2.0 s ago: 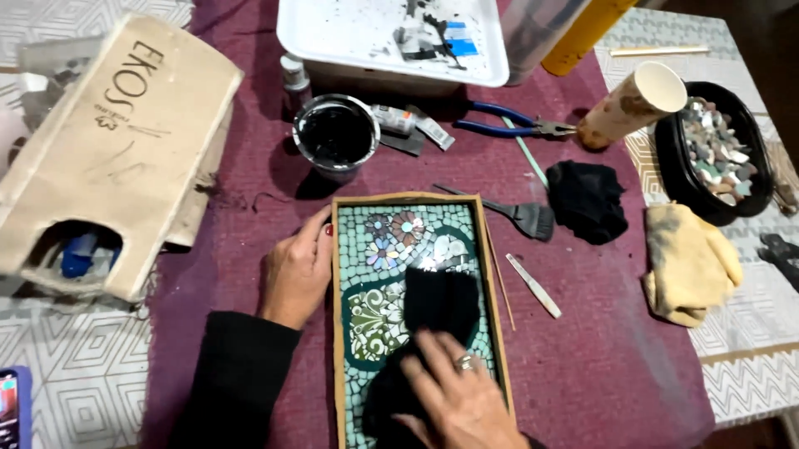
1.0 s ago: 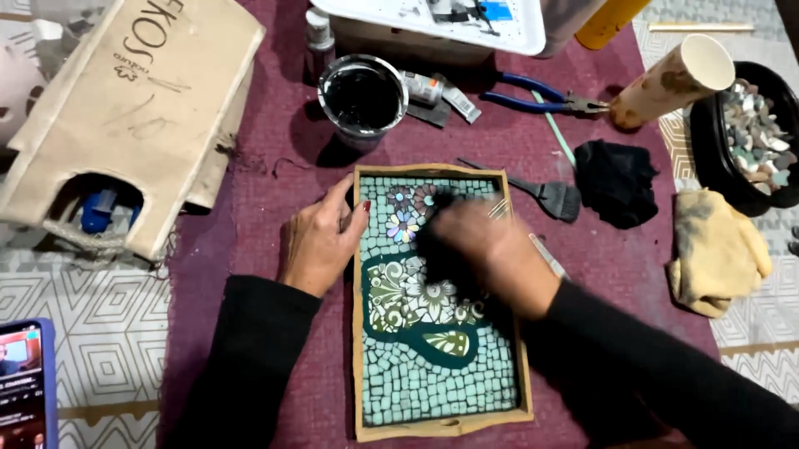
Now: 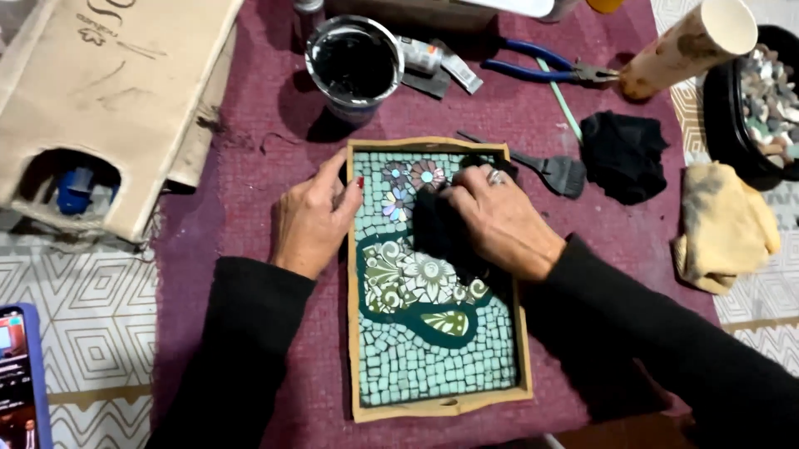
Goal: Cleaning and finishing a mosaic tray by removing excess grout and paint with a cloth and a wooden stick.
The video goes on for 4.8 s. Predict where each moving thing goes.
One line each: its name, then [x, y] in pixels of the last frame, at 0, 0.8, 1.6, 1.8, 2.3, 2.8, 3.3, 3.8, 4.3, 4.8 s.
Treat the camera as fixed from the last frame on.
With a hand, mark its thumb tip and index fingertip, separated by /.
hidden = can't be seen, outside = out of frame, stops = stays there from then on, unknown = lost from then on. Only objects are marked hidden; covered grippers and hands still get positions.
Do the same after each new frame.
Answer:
wooden mosaic tray: [436, 279] [433, 287] [402, 308] [418, 312] [415, 299] stops
black cloth: [447, 227] [528, 187] [701, 288] [613, 358] [392, 317] [323, 323] [324, 336] [308, 288] [351, 342] [395, 318]
left hand: [353, 190]/[344, 154] [360, 209]/[337, 174] [351, 218]/[378, 186] [403, 215]/[435, 193] [305, 188]/[323, 162] [267, 191]/[287, 164] [244, 185]/[270, 156] [248, 185]/[261, 154] [257, 187]/[260, 154] [260, 194]/[269, 164]
right hand: [447, 235]/[445, 231] [545, 162]/[539, 124] [710, 298]/[710, 237] [609, 348]/[584, 309] [408, 324]/[389, 280] [339, 314]/[330, 300] [343, 330]/[327, 324] [319, 303]/[310, 284] [371, 354]/[358, 348] [528, 196]/[531, 194]

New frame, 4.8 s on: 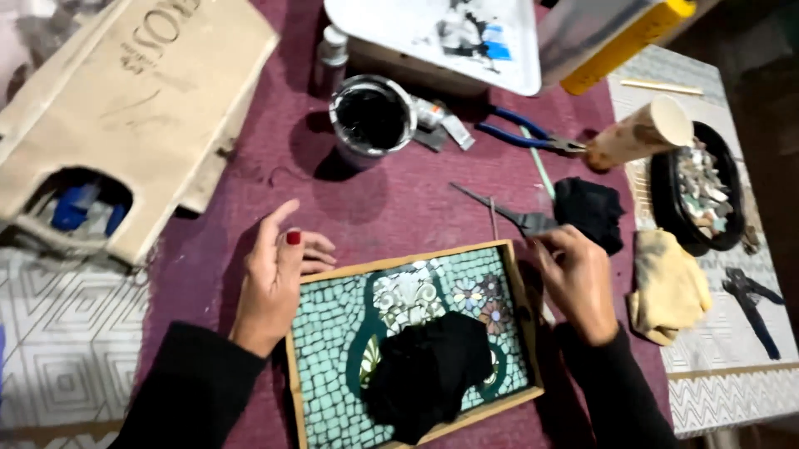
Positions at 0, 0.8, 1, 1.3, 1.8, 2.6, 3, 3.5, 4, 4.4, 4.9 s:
thin wooden stick: [494, 220] [520, 337] [529, 377] [446, 403] [426, 339] [414, 346] [413, 346] [414, 347] [414, 347] [409, 345] [415, 346]
left hand: [288, 236]/[290, 203] [289, 233]/[302, 204] [298, 232]/[308, 205] [304, 239]/[313, 211] [304, 240]/[313, 214] [303, 242]/[311, 218] stops
right hand: [524, 253]/[526, 251] [610, 226]/[614, 215] [555, 313]/[541, 268] [409, 355]/[381, 333] [370, 343]/[383, 345] [359, 347]/[373, 351] [358, 349]/[373, 354] stops

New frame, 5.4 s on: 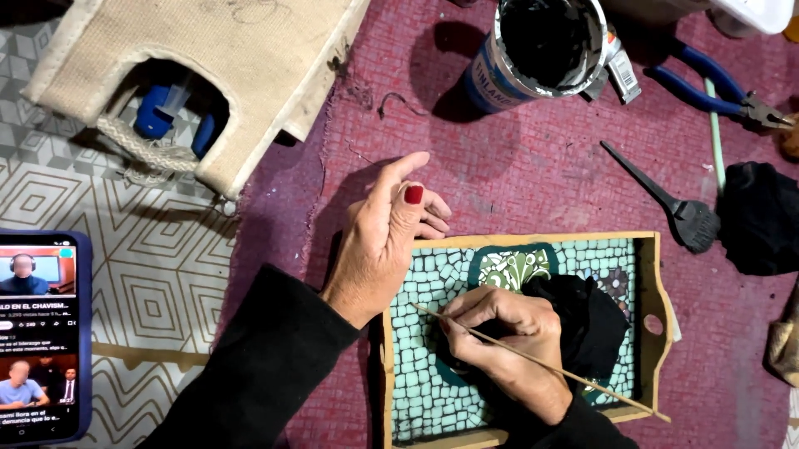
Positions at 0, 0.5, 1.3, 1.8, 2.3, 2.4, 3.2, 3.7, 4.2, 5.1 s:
thin wooden stick: [541, 362] [541, 362] [546, 366] [537, 360] [562, 376] [564, 376] [559, 373] [558, 370] [561, 374] [547, 363]
right hand: [447, 333]/[466, 342] [447, 329]/[464, 338] [451, 326]/[473, 337] [450, 328]/[470, 338] [459, 333]/[482, 346] [463, 332]/[484, 344] [459, 331]/[479, 342] [457, 331]/[478, 342] [459, 328]/[481, 341] [456, 322]/[476, 336]

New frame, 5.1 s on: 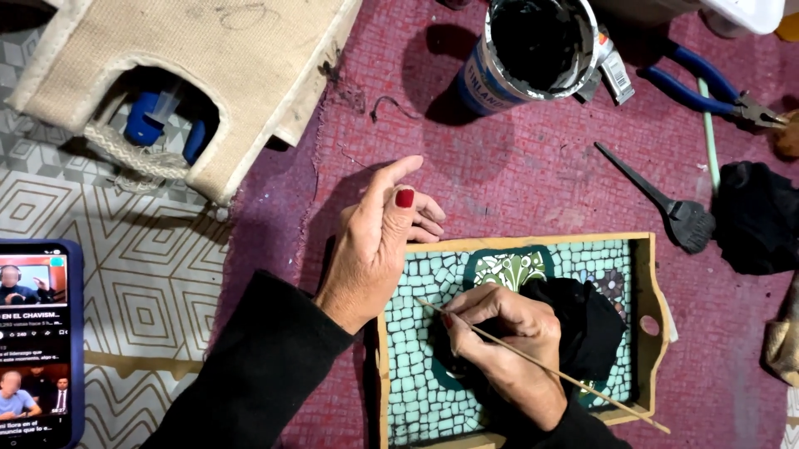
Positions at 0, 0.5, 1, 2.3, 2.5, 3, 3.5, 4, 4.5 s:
thin wooden stick: [543, 365] [550, 378] [560, 370] [554, 361] [553, 361] [546, 368] [524, 362] [530, 366] [539, 372]
right hand: [453, 325]/[473, 339] [461, 330]/[481, 344] [469, 316]/[483, 329] [469, 308]/[481, 319] [468, 307]/[483, 318] [445, 327]/[459, 337] [426, 337]/[439, 341] [428, 338]/[445, 343] [435, 333]/[455, 343]

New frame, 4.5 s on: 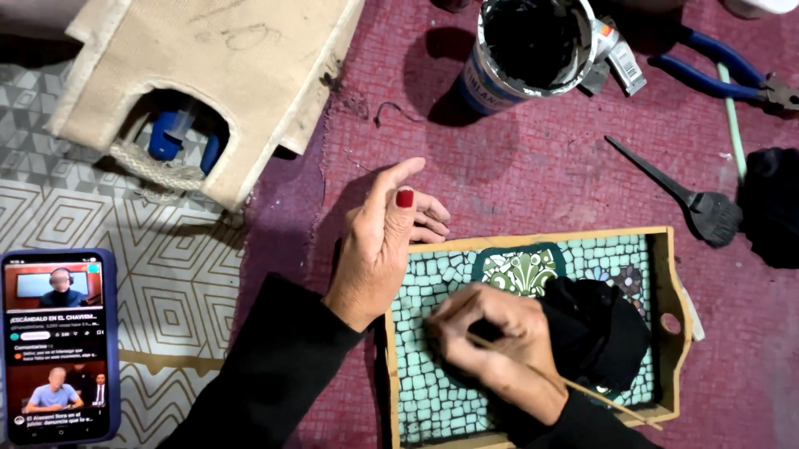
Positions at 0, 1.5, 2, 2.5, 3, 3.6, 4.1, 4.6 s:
thin wooden stick: [543, 374] [521, 381] [528, 390] [532, 399] [535, 408] [532, 420] [536, 429] [532, 427]
right hand: [438, 335]/[457, 344] [438, 372]/[452, 374] [432, 376]/[450, 382] [435, 386]/[454, 390] [433, 392]/[451, 399] [432, 409]/[452, 415] [450, 431]/[456, 433] [446, 430]/[461, 430]

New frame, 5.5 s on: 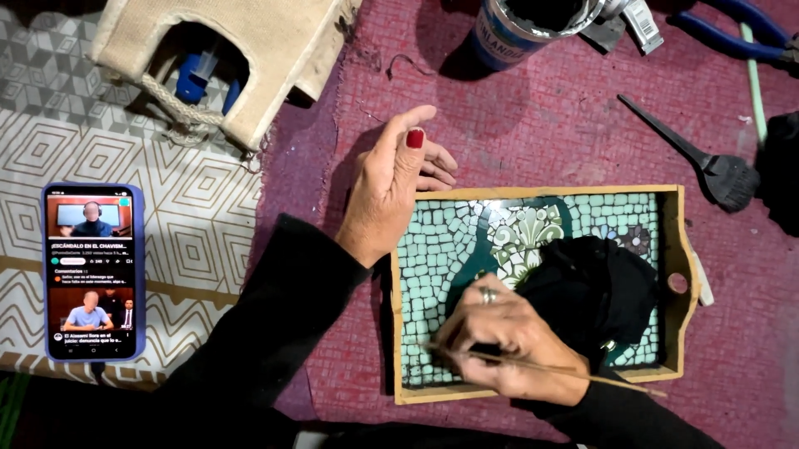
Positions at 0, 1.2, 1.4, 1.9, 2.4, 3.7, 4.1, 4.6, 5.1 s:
thin wooden stick: [544, 369] [547, 369] [536, 367] [539, 367] [525, 387] [526, 384] [520, 383] [518, 379] [529, 375]
right hand: [459, 371]/[475, 373] [448, 363]/[467, 369] [444, 360]/[463, 365] [442, 358]/[460, 363] [439, 384]/[457, 387] [445, 396]/[459, 398] [439, 393]/[456, 400] [441, 388]/[455, 395] [449, 390]/[467, 393]

